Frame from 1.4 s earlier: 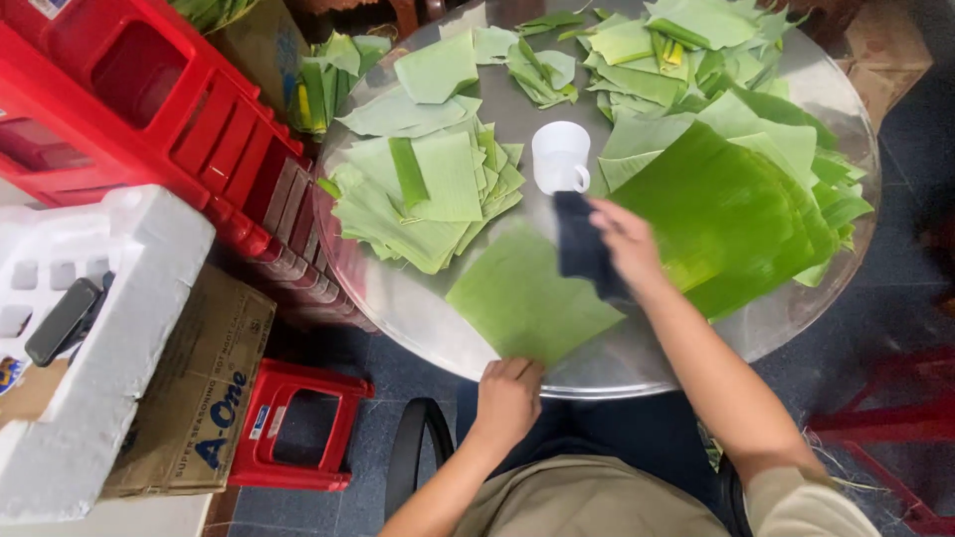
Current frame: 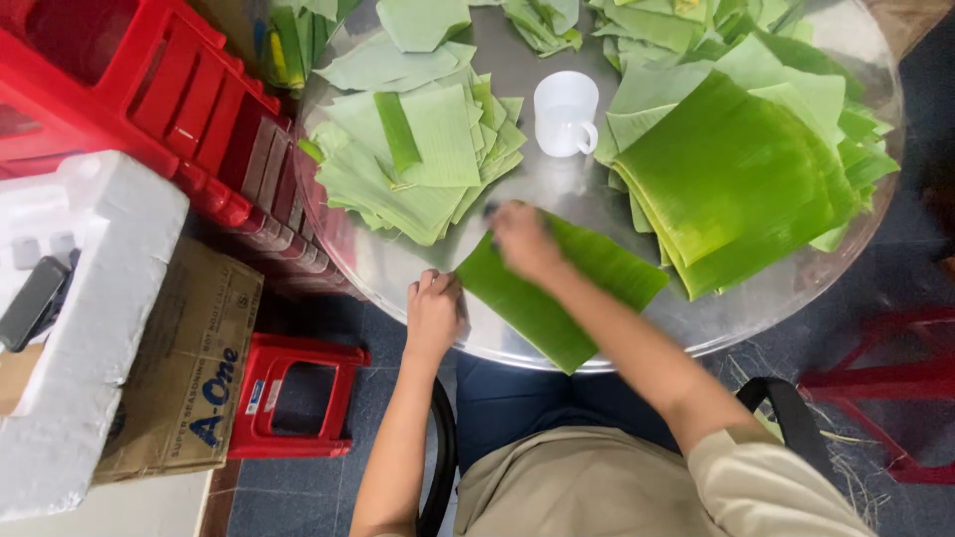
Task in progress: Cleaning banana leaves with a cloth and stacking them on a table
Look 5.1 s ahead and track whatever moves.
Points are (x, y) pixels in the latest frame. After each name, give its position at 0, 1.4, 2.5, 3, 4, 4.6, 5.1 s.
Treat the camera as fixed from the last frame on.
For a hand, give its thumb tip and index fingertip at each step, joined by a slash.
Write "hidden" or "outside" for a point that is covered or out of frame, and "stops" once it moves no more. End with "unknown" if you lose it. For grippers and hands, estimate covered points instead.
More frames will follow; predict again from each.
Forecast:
dark cloth: (494, 213) (651, 370) (673, 382) (684, 385) (679, 347) (683, 333) (543, 282)
banana leaf piece: (564, 288) (571, 278) (730, 175) (739, 157) (748, 119) stops
banana leaf piece with curled edge: (428, 136) (428, 136) (428, 136) (428, 136) (429, 139) (544, 273) (593, 277)
left hand: (458, 295)/(460, 290) (482, 277)/(487, 263) (621, 159)/(614, 150) (685, 227)/(749, 201) (431, 171)/(409, 151) (469, 248)/(475, 242) (522, 287)/(527, 284)
right hand: (494, 241)/(490, 224) (641, 378)/(621, 372) (673, 382)/(650, 373) (675, 374)/(653, 367) (692, 340)/(672, 328) (699, 318)/(685, 302) (549, 292)/(542, 280)

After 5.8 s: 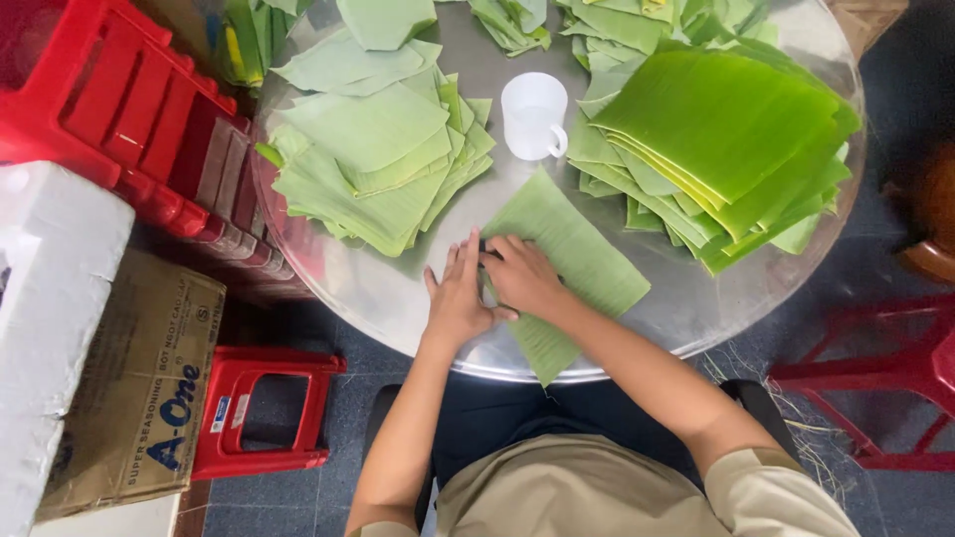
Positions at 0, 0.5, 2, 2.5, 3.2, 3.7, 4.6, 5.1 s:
dark cloth: (486, 251) (487, 250) (514, 322) (539, 351) (530, 195) (529, 198) (510, 264) (504, 327)
banana leaf piece with curled edge: (561, 273) (560, 271) (549, 264) (543, 278) (530, 294) (528, 294) (536, 283) (540, 276)
left hand: (516, 323)/(474, 231) (516, 321)/(472, 232) (482, 286)/(467, 243) (497, 318)/(452, 239) (485, 322)/(439, 238) (484, 324)/(440, 237) (489, 326)/(444, 237) (484, 333)/(465, 248)
right hand: (490, 273)/(482, 259) (489, 265)/(488, 267) (524, 340)/(510, 328) (548, 341)/(522, 347) (531, 199)/(524, 183) (529, 203)/(528, 192) (513, 272)/(509, 257) (508, 339)/(493, 327)

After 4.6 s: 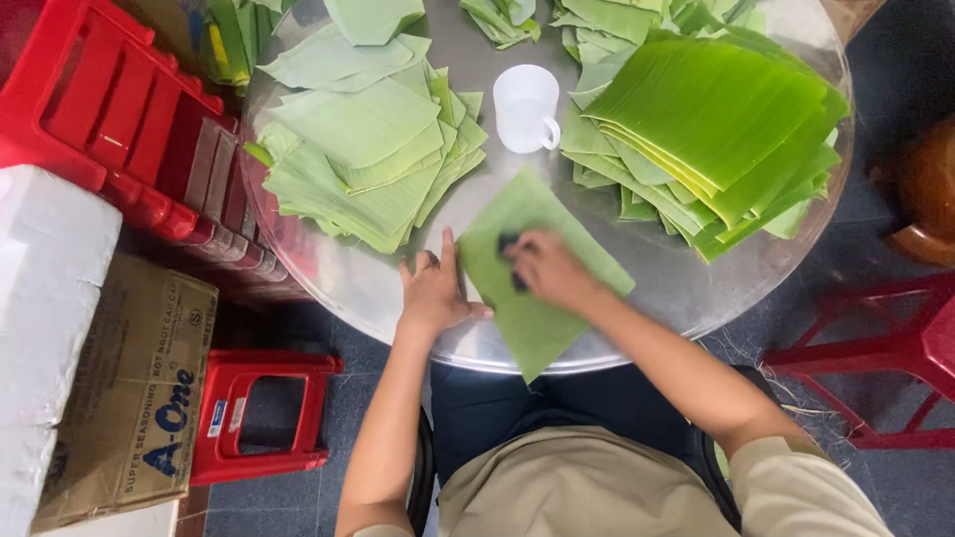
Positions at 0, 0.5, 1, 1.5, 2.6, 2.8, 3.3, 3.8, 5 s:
dark cloth: (512, 257) (508, 320) (511, 293) (536, 243) (623, 265) (697, 281) (643, 267) (430, 261) (432, 263)
banana leaf piece with curled edge: (540, 274) (544, 268) (540, 272) (539, 276) (539, 268) (550, 271) (528, 252) (538, 255) (539, 251)
left hand: (494, 319)/(445, 232) (488, 327)/(466, 242) (510, 340)/(471, 243) (509, 344)/(467, 246) (520, 385)/(523, 373) (518, 342)/(539, 341) (421, 267)/(421, 262) (414, 283)/(414, 270) (414, 307)/(412, 313)
right hand: (515, 265)/(510, 250) (513, 332)/(498, 320) (516, 302)/(506, 287) (532, 261)/(527, 256) (629, 274)/(619, 254) (712, 275)/(705, 255) (648, 252)/(639, 233) (435, 269)/(424, 258) (432, 270)/(427, 260)

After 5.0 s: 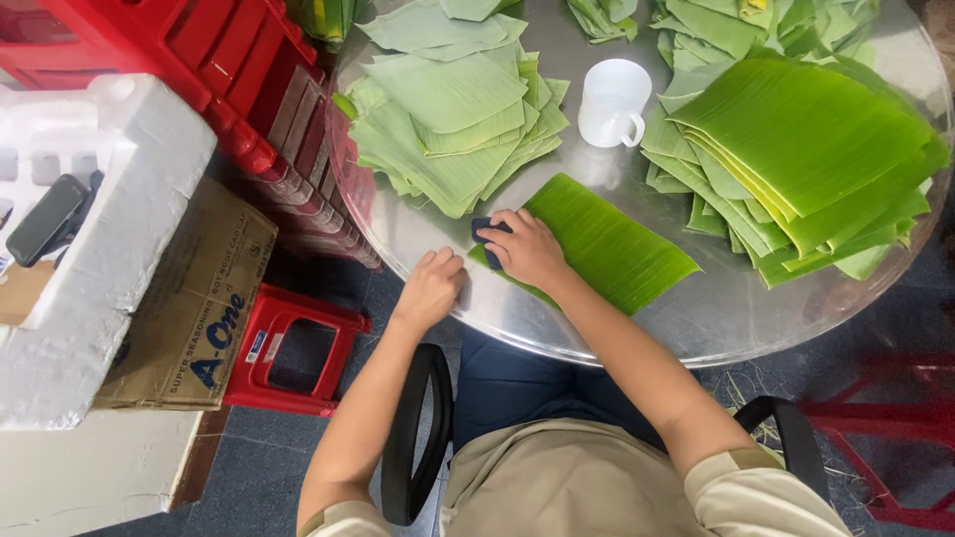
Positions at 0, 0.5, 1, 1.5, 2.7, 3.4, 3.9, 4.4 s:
dark cloth: (486, 239) (487, 239) (489, 234) (514, 245) (514, 245) (514, 245) (480, 234) (517, 218)
left hand: (461, 278)/(458, 283) (499, 356)/(502, 369) (342, 374)/(343, 309) (499, 278)/(490, 254) (492, 279)/(487, 257) (492, 281)/(486, 258) (467, 274)/(466, 245) (463, 270)/(469, 237)
right hand: (487, 245)/(483, 235) (487, 245)/(483, 237) (491, 244)/(482, 230) (629, 233)/(650, 207) (616, 327)/(663, 290) (577, 340)/(574, 335) (474, 248)/(471, 232) (516, 236)/(515, 225)

